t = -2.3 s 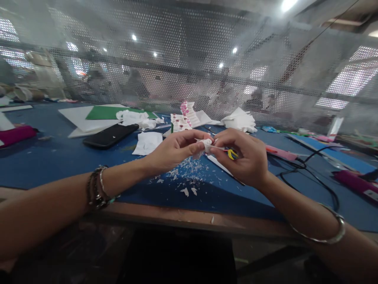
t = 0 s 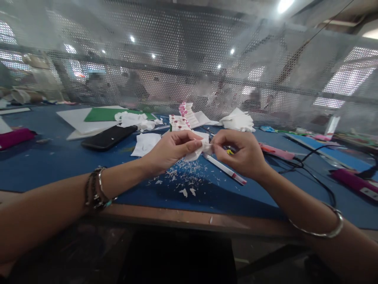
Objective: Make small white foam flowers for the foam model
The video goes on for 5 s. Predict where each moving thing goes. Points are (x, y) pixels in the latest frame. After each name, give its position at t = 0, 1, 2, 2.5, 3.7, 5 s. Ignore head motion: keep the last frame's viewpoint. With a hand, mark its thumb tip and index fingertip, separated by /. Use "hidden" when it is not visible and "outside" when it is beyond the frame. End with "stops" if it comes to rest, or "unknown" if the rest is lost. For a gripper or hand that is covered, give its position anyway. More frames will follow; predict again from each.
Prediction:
left hand: (205, 143)/(201, 146) (204, 138)/(200, 144) (203, 135)/(198, 141) (201, 135)/(197, 140) (204, 138)/(198, 143) (198, 142)/(202, 146)
right hand: (214, 148)/(217, 153) (208, 144)/(212, 146) (207, 147)/(206, 141) (210, 144)/(206, 143) (206, 146)/(210, 149) (203, 147)/(210, 149)

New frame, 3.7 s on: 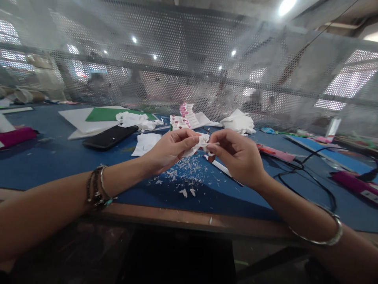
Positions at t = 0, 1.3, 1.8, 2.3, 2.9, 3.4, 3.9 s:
left hand: (204, 139)/(198, 144) (199, 143)/(202, 147) (205, 150)/(206, 147) (200, 147)/(205, 144) (199, 145)/(201, 142) (203, 146)/(204, 146) (202, 146)/(207, 142)
right hand: (206, 147)/(211, 150) (203, 148)/(211, 149) (203, 151)/(212, 150) (205, 149)/(208, 148) (204, 151)/(206, 143) (206, 147)/(205, 146) (205, 149)/(205, 141)

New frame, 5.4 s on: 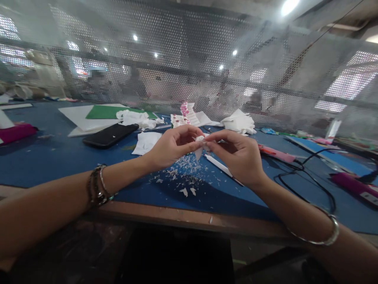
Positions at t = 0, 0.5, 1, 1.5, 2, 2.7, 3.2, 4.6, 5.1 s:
small white foam flower: (200, 144) (200, 144) (201, 145) (202, 145) (212, 143) (201, 145) (203, 146) (199, 147) (195, 154)
left hand: (204, 146)/(204, 138) (204, 145)/(204, 139) (203, 146)/(206, 141) (204, 144)/(210, 143) (206, 153)/(213, 160) (200, 139)/(198, 151) (202, 146)/(202, 143) (198, 152)/(195, 159) (192, 159)/(180, 160)
right hand: (207, 144)/(204, 141) (207, 145)/(205, 144) (209, 143)/(207, 146) (212, 143)/(214, 150) (208, 148)/(210, 154) (207, 147)/(208, 151) (207, 149)/(207, 146) (203, 148)/(205, 152) (198, 157)/(200, 157)

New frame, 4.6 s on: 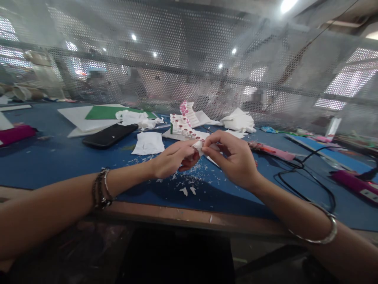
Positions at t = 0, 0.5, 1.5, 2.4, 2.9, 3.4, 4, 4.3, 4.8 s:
small white foam flower: (198, 147) (195, 154) (201, 145) (202, 147) (202, 149) (201, 147) stops
left hand: (198, 151)/(194, 158) (192, 159)/(180, 159) (202, 151)/(201, 159) (202, 147)/(196, 158) (201, 145)/(205, 159) (204, 146)/(208, 145) (203, 145)/(205, 140) (203, 145)/(200, 140) (202, 143)/(199, 140)
right hand: (203, 148)/(204, 151) (197, 157)/(199, 156) (203, 146)/(200, 145) (206, 144)/(210, 148) (203, 146)/(200, 142) (205, 146)/(206, 141) (211, 144)/(207, 138) (210, 145)/(204, 145) (209, 145)/(201, 141)

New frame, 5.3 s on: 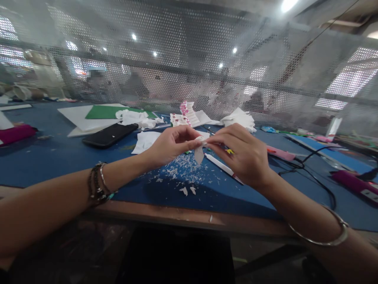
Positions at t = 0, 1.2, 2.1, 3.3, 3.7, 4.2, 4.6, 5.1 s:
left hand: (203, 144)/(199, 141) (207, 149)/(220, 141) (202, 140)/(214, 129) (200, 147)/(193, 157) (200, 147)/(187, 160) (200, 142)/(191, 158) stops
right hand: (210, 146)/(205, 146) (207, 146)/(212, 149) (208, 146)/(210, 147) (207, 150)/(209, 152) (205, 153)/(209, 157) (209, 147)/(209, 145) (205, 152)/(198, 148) (208, 152)/(200, 151)

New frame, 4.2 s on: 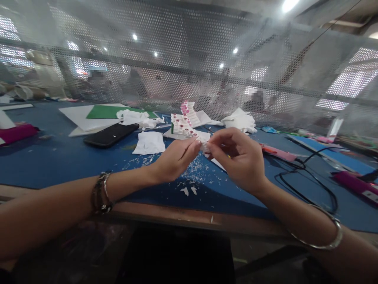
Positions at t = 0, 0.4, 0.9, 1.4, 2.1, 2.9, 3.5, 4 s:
small white foam flower: (204, 147) (201, 147) (202, 148) (201, 148) (196, 168) (207, 150) (209, 156) (204, 143)
left hand: (202, 142)/(193, 158) (199, 142)/(192, 159) (200, 143)/(192, 160) (197, 146)/(191, 163) (190, 165)/(182, 174) (206, 156)/(212, 154) (213, 160)/(204, 172) (208, 150)/(207, 156)
right hand: (210, 147)/(211, 145) (206, 152)/(199, 149) (209, 152)/(202, 151) (203, 150)/(207, 151) (198, 179)/(191, 163) (205, 154)/(205, 150) (208, 160)/(208, 154) (210, 152)/(211, 150)

